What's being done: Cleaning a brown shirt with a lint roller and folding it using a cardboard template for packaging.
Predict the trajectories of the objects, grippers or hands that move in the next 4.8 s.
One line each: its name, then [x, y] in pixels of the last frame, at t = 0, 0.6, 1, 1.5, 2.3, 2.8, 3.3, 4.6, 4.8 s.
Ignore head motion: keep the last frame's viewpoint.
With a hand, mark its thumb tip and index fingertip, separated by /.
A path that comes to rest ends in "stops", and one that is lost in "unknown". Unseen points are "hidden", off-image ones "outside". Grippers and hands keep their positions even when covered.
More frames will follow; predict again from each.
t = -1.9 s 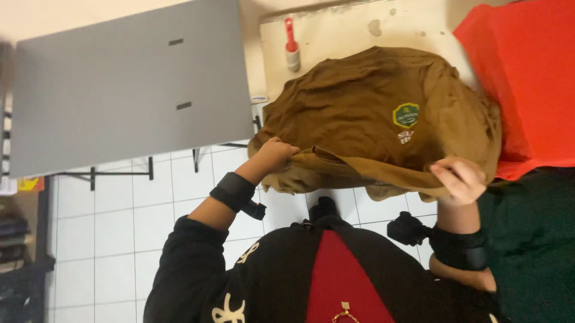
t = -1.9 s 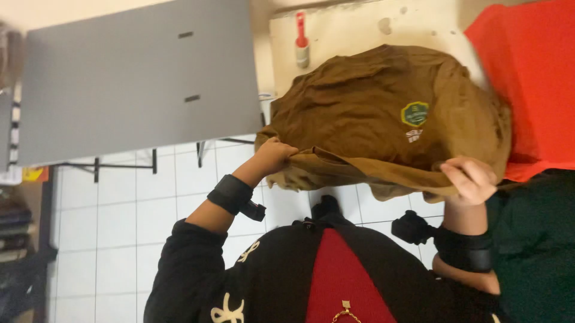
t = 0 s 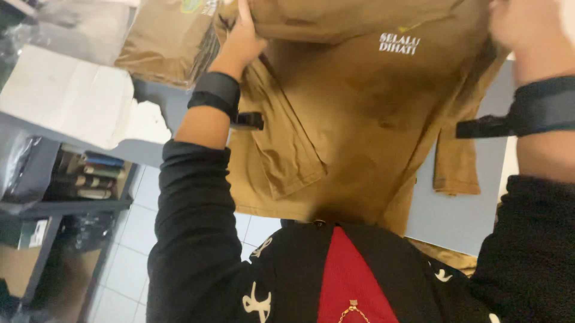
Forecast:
brown long-sleeved shirt: [359, 99] [355, 124] [346, 117] [381, 117] [391, 119] [406, 108] [385, 110] stops
lint roller with red handle: [450, 140] [450, 140] [450, 140] [450, 140] [450, 140] [450, 140] outside [430, 171] [352, 155]
left hand: [267, 41]/[247, 1] [278, 157]/[284, 153] [196, 102]/[187, 93] [276, 157]/[276, 136] [282, 136]/[282, 119] [299, 153]/[299, 132] [298, 145]/[297, 125] [300, 162]/[305, 131] [300, 162]/[302, 125]

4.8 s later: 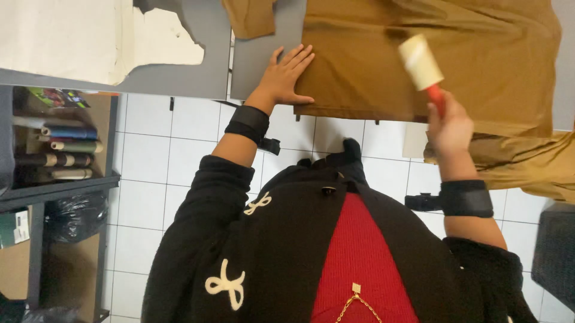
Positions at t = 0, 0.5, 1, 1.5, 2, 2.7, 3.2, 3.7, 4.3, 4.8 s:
lint roller with red handle: [426, 74] [427, 66] [473, 65] [423, 69] [443, 73] [405, 93] [465, 81] [474, 75] [462, 65] [433, 101]
left hand: [312, 102]/[312, 54] [310, 80]/[311, 56] [310, 80]/[312, 58] [307, 82]/[308, 60] [302, 82]/[304, 65] [300, 80]/[298, 50] [298, 76]/[291, 64] [300, 76]/[292, 47] [302, 73]/[297, 46] [299, 69]/[294, 43]
right hand: [436, 106]/[444, 97] [428, 96]/[434, 82] [465, 91]/[480, 76] [423, 99]/[430, 82] [441, 104]/[454, 91] [419, 117]/[427, 104] [457, 111]/[471, 100] [455, 104]/[472, 92] [467, 93]/[482, 78] [492, 98]/[493, 81]

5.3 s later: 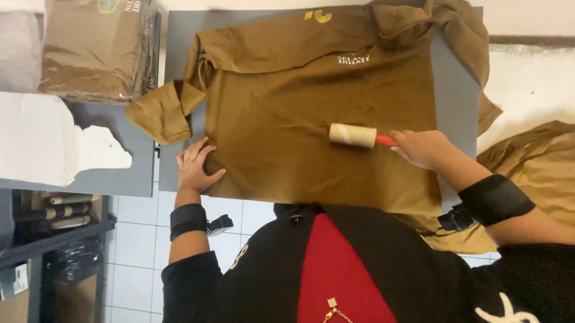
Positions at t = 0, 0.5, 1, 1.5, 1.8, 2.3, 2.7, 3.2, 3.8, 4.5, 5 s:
brown long-sleeved shirt: [319, 108] [319, 108] [319, 108] [319, 108] [319, 108] [319, 108] [319, 108] [319, 108] [326, 126] [328, 125] [332, 128]
lint roller with red handle: [363, 137] [371, 129] [365, 121] [358, 152] [307, 168] [458, 163] [339, 145] [444, 133] [331, 153] [323, 156] [375, 138]
left hand: [223, 174]/[214, 150] [222, 176]/[212, 152] [231, 165]/[220, 145] [241, 166]/[230, 145] [242, 166]/[231, 145] [242, 165]/[232, 144] [241, 166]/[230, 145] [239, 170]/[229, 151] [236, 163]/[227, 163] [238, 164]/[230, 148] [238, 167]/[230, 150]
right hand: [395, 148]/[398, 136] [400, 144]/[408, 138] [382, 151]/[394, 149] [350, 181]/[363, 186] [318, 197]/[330, 197] [440, 186]/[455, 194] [351, 172]/[365, 173] [433, 160]/[442, 161] [338, 181]/[352, 183] [340, 181]/[353, 178] [374, 169]/[388, 172]

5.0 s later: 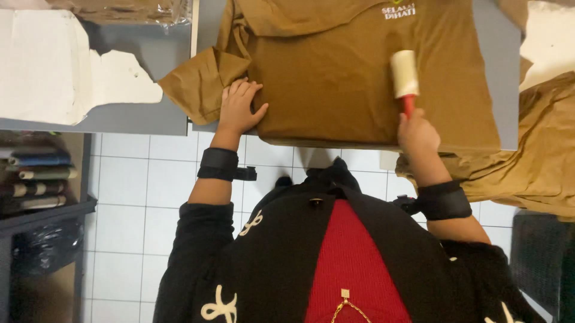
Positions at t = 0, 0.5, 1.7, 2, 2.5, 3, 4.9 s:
brown long-sleeved shirt: [368, 67] [367, 67] [357, 77] [346, 81] [346, 81] [346, 81] [398, 75]
lint roller with red handle: [406, 84] [395, 77] [430, 88] [336, 65] [402, 28] [337, 34] outside
left hand: [266, 106]/[259, 85] [257, 97]/[259, 87] [262, 131]/[261, 121] [256, 104]/[252, 78] [257, 99]/[250, 75] [254, 97]/[245, 74] [271, 88]/[264, 68]
right hand: [402, 116]/[415, 120] [381, 107]/[394, 111] [433, 117]/[437, 125] [359, 93]/[369, 89] [396, 58]/[409, 56] [348, 66]/[357, 62] [472, 23]/outside

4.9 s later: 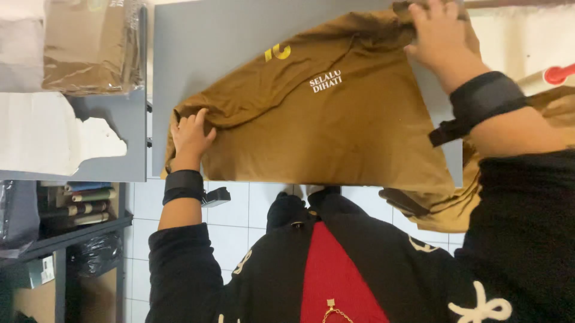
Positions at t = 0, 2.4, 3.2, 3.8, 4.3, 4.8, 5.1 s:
brown long-sleeved shirt: [319, 117] [323, 82] [338, 79] [347, 90] [336, 95] stops
lint roller with red handle: [550, 77] [550, 77] [550, 77] [550, 77] [550, 77] [436, 122] [376, 146]
left hand: [215, 129]/[205, 111] outside [211, 47]/[200, 15] [220, 30]/outside outside [185, 135]/[163, 104] [204, 165]/[190, 140]
right hand: [410, 48]/[416, 8] [238, 198]/[238, 174] [435, 119]/[443, 89] [447, 1]/outside [515, 36]/outside unknown

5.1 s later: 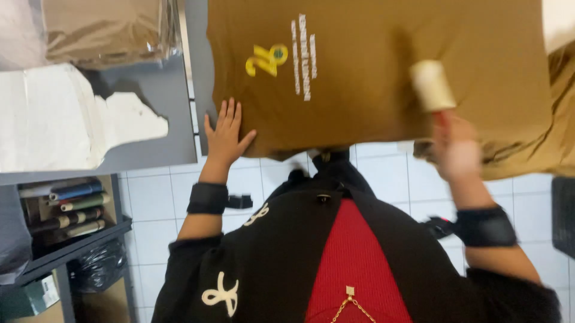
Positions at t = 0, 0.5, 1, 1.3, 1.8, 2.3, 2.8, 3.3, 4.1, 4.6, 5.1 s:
lint roller with red handle: [436, 96] [424, 95] [328, 119] [464, 93] [376, 124] [504, 107] [397, 116] [307, 127] [277, 120] [384, 43] [424, 54]
left hand: [255, 134]/[238, 106] [262, 133]/[246, 106] [262, 133]/[246, 104] [263, 137]/[247, 109] [259, 143]/[245, 115] [259, 142]/[246, 113] [259, 130]/[242, 102] [263, 131]/[238, 97] [261, 127]/[238, 98] [260, 124]/[238, 96] [243, 126]/[234, 108]
right hand: [445, 131]/[447, 115] [414, 128]/[418, 119] [346, 146]/[346, 135] [451, 125]/[455, 119] [394, 153]/[395, 141] [500, 135]/[501, 132] [408, 145]/[410, 139] [328, 148]/[323, 139] [305, 140]/[295, 128] [381, 81]/[384, 69] [443, 85]/[440, 79]

